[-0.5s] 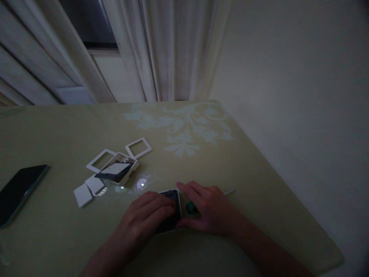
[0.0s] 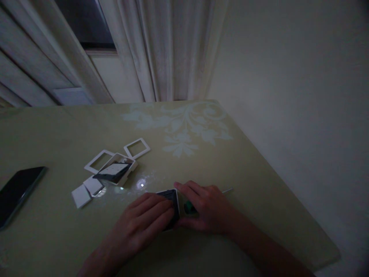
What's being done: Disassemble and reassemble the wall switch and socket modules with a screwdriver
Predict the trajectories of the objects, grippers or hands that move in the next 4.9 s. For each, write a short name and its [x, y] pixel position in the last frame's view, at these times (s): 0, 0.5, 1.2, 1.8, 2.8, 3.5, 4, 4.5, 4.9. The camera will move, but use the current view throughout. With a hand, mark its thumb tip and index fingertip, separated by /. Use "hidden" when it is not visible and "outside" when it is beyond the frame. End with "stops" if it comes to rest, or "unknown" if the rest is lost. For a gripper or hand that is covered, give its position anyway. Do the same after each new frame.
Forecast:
green-handled screwdriver: [191, 208] [191, 208] [247, 192] [181, 171] [175, 177] [171, 181] [158, 186] [154, 187] [159, 192]
left hand: [169, 221]/[180, 216] [172, 224]/[179, 220] [176, 222]/[177, 188] [175, 217]/[176, 189] [177, 218]/[177, 191] [179, 217]/[179, 191] [178, 215]/[177, 191] [176, 210]/[175, 187] [175, 210]/[174, 193]
right hand: [173, 229]/[173, 186] [174, 228]/[173, 187] [262, 173]/[246, 194] [174, 142]/[182, 166] [165, 153]/[173, 175] [170, 164]/[162, 184] [166, 189]/[135, 183] [163, 192]/[132, 173] [156, 205]/[132, 184]

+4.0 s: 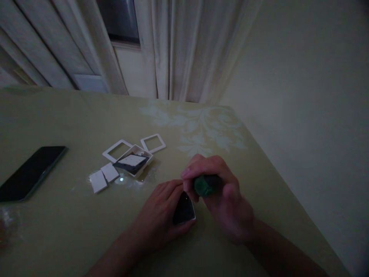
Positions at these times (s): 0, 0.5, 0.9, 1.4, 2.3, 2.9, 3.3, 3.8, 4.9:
green-handled screwdriver: [203, 185] [196, 186] [198, 192] [197, 184] [195, 178] [198, 190] [198, 188] [195, 191] [197, 184]
right hand: [220, 190]/[186, 179] [203, 192]/[189, 168] [192, 204]/[188, 179] [200, 192]/[190, 171] [199, 191]/[186, 163] [204, 205]/[187, 166] [201, 189]/[186, 171] [205, 197]/[189, 177] [201, 191]/[187, 169]

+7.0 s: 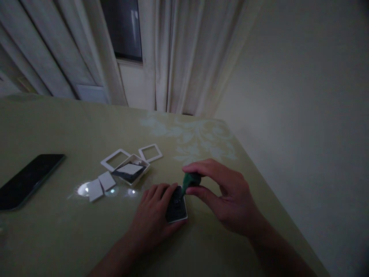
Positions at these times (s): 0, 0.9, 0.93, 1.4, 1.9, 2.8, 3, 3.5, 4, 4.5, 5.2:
green-handled screwdriver: [188, 181] [200, 195] [202, 196] [222, 183] [216, 201] [211, 200] [209, 190] stops
white switch rocker plate: [95, 190] [95, 190] [95, 190] [95, 190] [95, 190] [178, 215] [176, 210] [166, 207] stops
left hand: [180, 216]/[179, 187] [182, 210]/[178, 183] stops
right hand: [187, 190]/[183, 172] [183, 179]/[203, 178] [183, 180]/[202, 179] [226, 162]/[225, 160] [203, 173]/[204, 172] [203, 174]/[203, 171] [186, 215]/[183, 187] [169, 221]/[166, 198] [171, 218]/[165, 206] [171, 226]/[162, 215] [171, 223]/[164, 217]

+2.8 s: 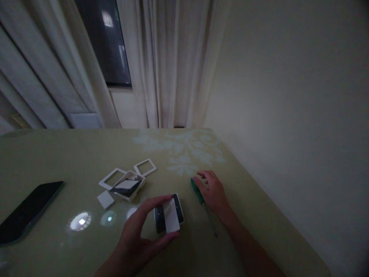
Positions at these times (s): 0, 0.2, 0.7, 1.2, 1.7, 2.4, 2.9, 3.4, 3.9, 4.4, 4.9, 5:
green-handled screwdriver: [201, 200] [192, 187] stops
white switch rocker plate: [171, 215] [170, 212] [163, 213] [161, 212] [162, 215] [162, 214] [162, 215] [162, 215] [163, 214] [163, 214] [165, 218] [164, 218]
white switch rocker plate: [105, 200] [105, 200] [105, 200] [105, 200] [105, 200] [105, 200] [105, 200] [105, 200] [105, 200] [128, 187] [174, 213] [173, 213]
left hand: [172, 230]/[165, 200] [171, 227]/[164, 198] [165, 223]/[166, 205] [161, 222]/[164, 200] [160, 206]/[164, 205] [162, 202]/[164, 204] stops
right hand: [194, 178]/[195, 176] [177, 214]/[175, 191] [167, 226]/[162, 206] [168, 223]/[162, 213] [168, 230]/[159, 221] [168, 227]/[161, 222] [169, 226]/[160, 222] [170, 229]/[160, 223] [175, 209]/[169, 202] [182, 195]/[177, 193] [174, 209]/[171, 202] [174, 212]/[170, 204]

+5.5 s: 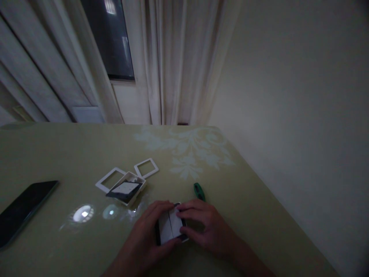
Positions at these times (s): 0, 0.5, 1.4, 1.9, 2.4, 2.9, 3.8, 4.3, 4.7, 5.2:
green-handled screwdriver: [200, 193] [200, 193] [200, 193] [200, 193] [200, 193] [200, 193] [200, 193] [200, 193] [207, 209] [243, 189]
black switch module in white box: [172, 225] [171, 226] [175, 227] [176, 228] [174, 238] [173, 237] [173, 239] [173, 239] [172, 232] [200, 187]
white switch rocker plate: [165, 228] [166, 229] [171, 230] [171, 227] [169, 238] [170, 237] [167, 238] [167, 238] [166, 232] [196, 186]
white switch rocker plate: [176, 223] [176, 225] [181, 225] [180, 224] [179, 235] [178, 237] [180, 235] [179, 235] [178, 228] [204, 185]
white square cover frame: [146, 168] [146, 168] [146, 168] [146, 168] [181, 181] [174, 236] [174, 238] [173, 239] [172, 232] [201, 186]
left hand: [175, 235]/[176, 209] [174, 236]/[177, 211] [178, 236]/[180, 211] [180, 233]/[179, 208] [176, 214]/[180, 216] [163, 252]/[164, 201] [167, 260]/[178, 216] [169, 260]/[177, 215] [160, 253]/[170, 208] [200, 199]/[194, 176]
right hand: [181, 233]/[175, 218] [179, 238]/[172, 221] [179, 204]/[175, 197] [150, 173]/[150, 166] [183, 194]/[184, 191] [182, 266]/[180, 251] [183, 272]/[174, 213] [181, 273]/[173, 214] [195, 208]/[196, 187] [236, 172]/[232, 168]

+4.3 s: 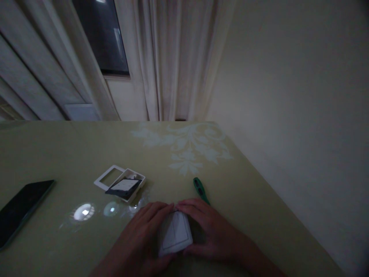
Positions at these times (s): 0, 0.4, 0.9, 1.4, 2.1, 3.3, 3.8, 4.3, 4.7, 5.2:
green-handled screwdriver: [202, 194] [205, 200] [237, 180] [236, 180] [207, 192] [195, 184] stops
black switch module in white box: [174, 232] [173, 225] [200, 182] [214, 167] stops
white switch rocker plate: [168, 232] [168, 225] [196, 181] [212, 165] stops
white switch rocker plate: [180, 228] [179, 222] [204, 179] [218, 164] stops
white square cover frame: [175, 232] [173, 225] [200, 180] [215, 165] stops
black and white socket module: [124, 186] [124, 186] [124, 186] [124, 186] [133, 190] [177, 223] [187, 201] [181, 196] stops
white socket back box: [128, 187] [128, 187] [128, 187] [128, 187] [136, 187] [151, 202] [155, 205] [158, 239] stops
left hand: [171, 251]/[177, 209] [162, 246]/[170, 202] [199, 193]/[193, 171] [212, 180]/[200, 152] [135, 197]/[131, 185] [165, 220]/[173, 219] [154, 214]/[149, 185] [141, 219]/[144, 193] [118, 199]/[120, 193] [125, 189]/[128, 182]
right hand: [183, 263]/[173, 208] [195, 201]/[196, 181] [235, 166]/[231, 162] [236, 164]/[232, 165] [202, 192]/[199, 176] [182, 231]/[178, 216] [197, 201]/[189, 198] [197, 206]/[184, 192] [193, 209]/[182, 193] [192, 207]/[180, 194]

